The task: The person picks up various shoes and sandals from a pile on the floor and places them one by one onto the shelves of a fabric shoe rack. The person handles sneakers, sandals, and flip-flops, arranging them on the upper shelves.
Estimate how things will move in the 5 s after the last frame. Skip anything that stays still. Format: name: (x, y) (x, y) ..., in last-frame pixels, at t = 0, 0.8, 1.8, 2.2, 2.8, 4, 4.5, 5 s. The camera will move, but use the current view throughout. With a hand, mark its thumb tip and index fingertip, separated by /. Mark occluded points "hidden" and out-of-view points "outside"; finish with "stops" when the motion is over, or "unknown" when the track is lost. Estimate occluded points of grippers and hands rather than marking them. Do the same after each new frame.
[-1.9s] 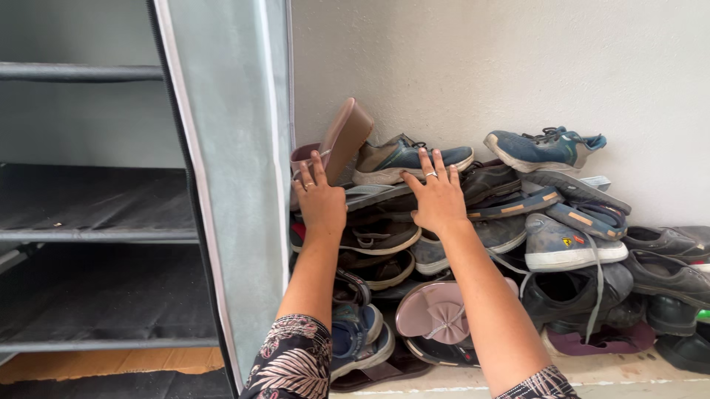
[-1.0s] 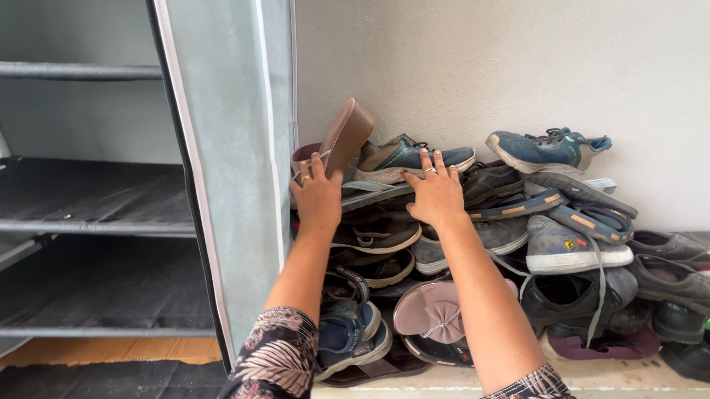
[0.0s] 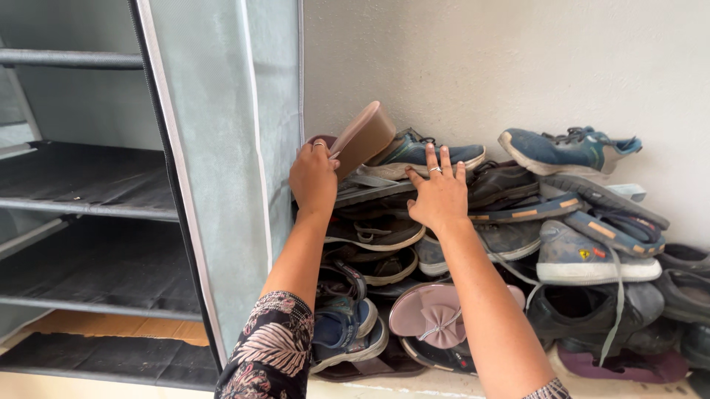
pink wedge sandal with bow: (355, 140) (379, 154) (350, 150) (309, 117) outside outside hidden hidden
left hand: (333, 158)/(326, 155) (343, 156)/(338, 150) (316, 157)/(305, 143) (260, 143)/(256, 122) outside unknown
right hand: (409, 203)/(407, 168) (402, 199)/(425, 139) (360, 193)/(386, 139) (317, 188)/(311, 125) unknown

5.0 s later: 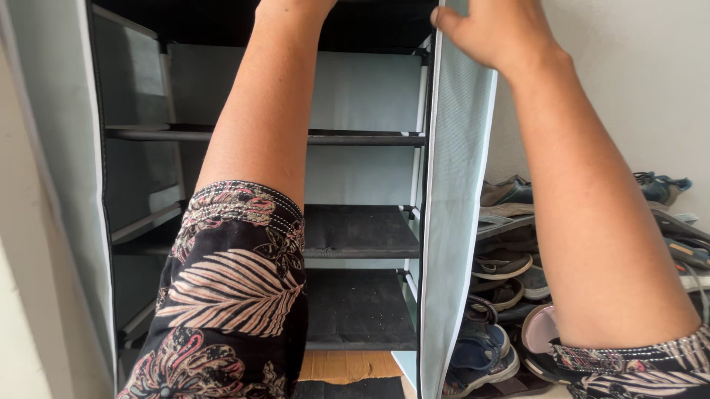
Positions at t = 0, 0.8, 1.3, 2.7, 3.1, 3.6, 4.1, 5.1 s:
pink wedge sandal with bow: hidden hidden hidden (372, 10) outside hidden hidden hidden
left hand: (362, 13)/(361, 19) (355, 31)/(356, 39) (356, 43)/(358, 54) (336, 55)/(366, 3) (356, 65)/(383, 1) (389, 61)/outside (470, 88)/(501, 17) (538, 258)/(543, 239)

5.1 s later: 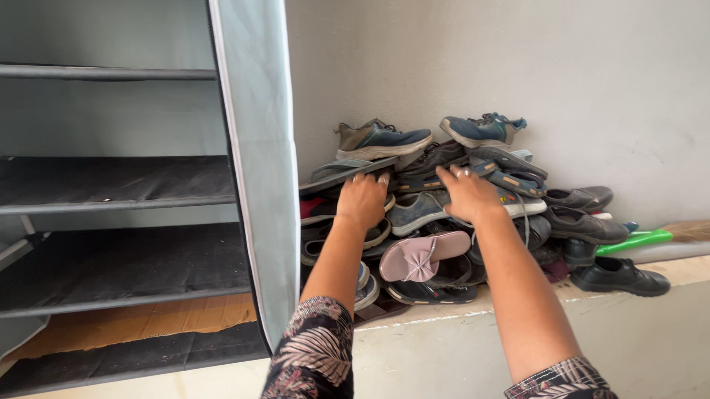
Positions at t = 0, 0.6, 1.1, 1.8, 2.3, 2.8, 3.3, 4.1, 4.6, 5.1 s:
pink wedge sandal with bow: (424, 256) (424, 256) (418, 249) (420, 247) (421, 242) (412, 216) (395, 179) (322, 53) outside outside
left hand: (374, 198)/(381, 181) (382, 252)/(383, 248) (389, 268)/(377, 257) (389, 265)/(384, 262) (388, 248)/(385, 240) (378, 204)/(368, 187) (357, 152)/(345, 121) (256, 103)/(248, 37) (77, 96)/outside outside
right hand: (446, 211)/(440, 168) (442, 268)/(437, 225) (427, 280)/(425, 238) (418, 268)/(421, 230) (430, 248)/(425, 219) (419, 207)/(430, 192) (410, 145)/(412, 138) outside outside outside

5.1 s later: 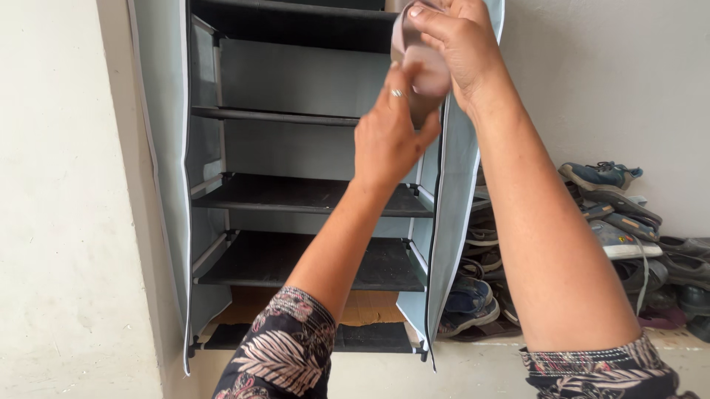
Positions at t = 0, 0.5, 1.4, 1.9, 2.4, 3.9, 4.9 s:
pink wedge sandal with bow: (422, 64) (355, 65) (402, 25) (415, 3) outside (400, 13) (428, 25)
left hand: (436, 111)/(407, 61) (383, 84)/(353, 47) (363, 42)/outside (345, 44)/(333, 5) (380, 55)/(371, 16) (388, 60)/(376, 25) (387, 61)/(378, 24)
right hand: (418, 13)/(408, 4) (392, 120)/(376, 41) (429, 51)/(448, 6) unknown

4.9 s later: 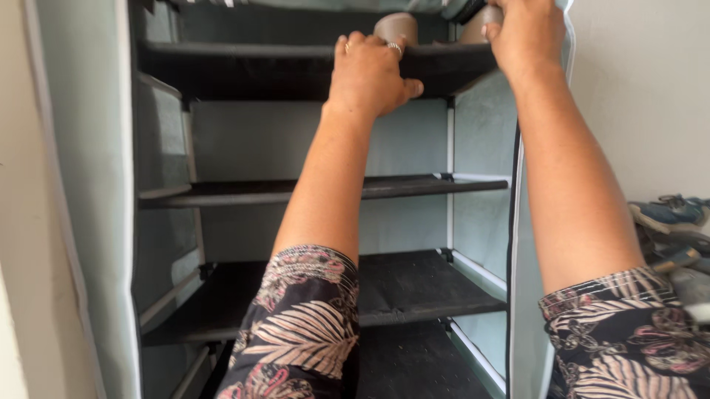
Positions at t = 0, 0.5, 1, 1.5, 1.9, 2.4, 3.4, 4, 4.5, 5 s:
pink wedge sandal with bow: (396, 30) (395, 32) (402, 24) (422, 24) (437, 30) (443, 33) (444, 22) hidden hidden hidden
pink wedge sandal with bow: (479, 27) (487, 25) (496, 24) (496, 24) (496, 24) (496, 24) (496, 24) hidden hidden hidden
left hand: (416, 87)/(398, 36) (384, 84)/(393, 42) (381, 77)/(403, 35) (380, 79)/(403, 43) (378, 79)/(404, 42) (372, 90)/(398, 43) (373, 134)/(380, 71) (404, 161)/(394, 98) (434, 189)/(425, 112) (570, 189)/(575, 128)
right hand: (487, 28)/(493, 1) (417, 33)/(433, 11) (399, 31)/(429, 18) (408, 38)/(440, 13) (440, 21)/(475, 7) (457, 30)/(479, 7) (533, 67)/(542, 51) (592, 126)/(603, 110) outside outside

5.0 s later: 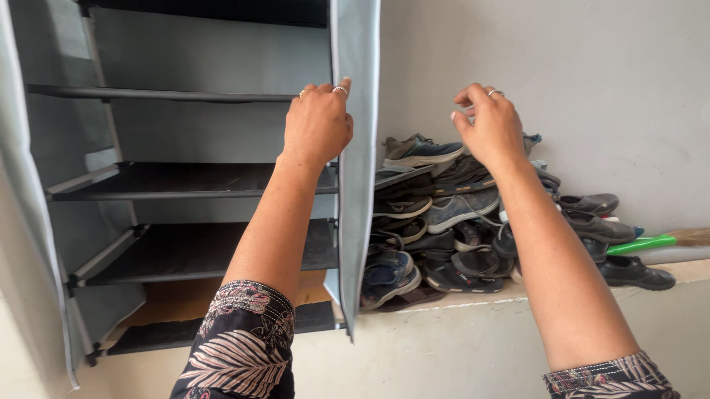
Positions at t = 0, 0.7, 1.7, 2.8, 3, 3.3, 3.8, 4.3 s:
blue sneaker with grey heel: (423, 153) (423, 153) (423, 153) (423, 153) (423, 153) (423, 153) (454, 154) (457, 154)
left hand: (336, 116)/(342, 82) (424, 140)/(425, 130) (411, 160)/(407, 158) (414, 167)/(407, 145) (415, 165)/(407, 145) (411, 162)/(406, 143) (407, 163)/(404, 149) (412, 160)/(408, 150)
right hand: (455, 116)/(461, 105) (504, 148)/(507, 139) (470, 173)/(469, 157) (448, 184)/(438, 167) stops

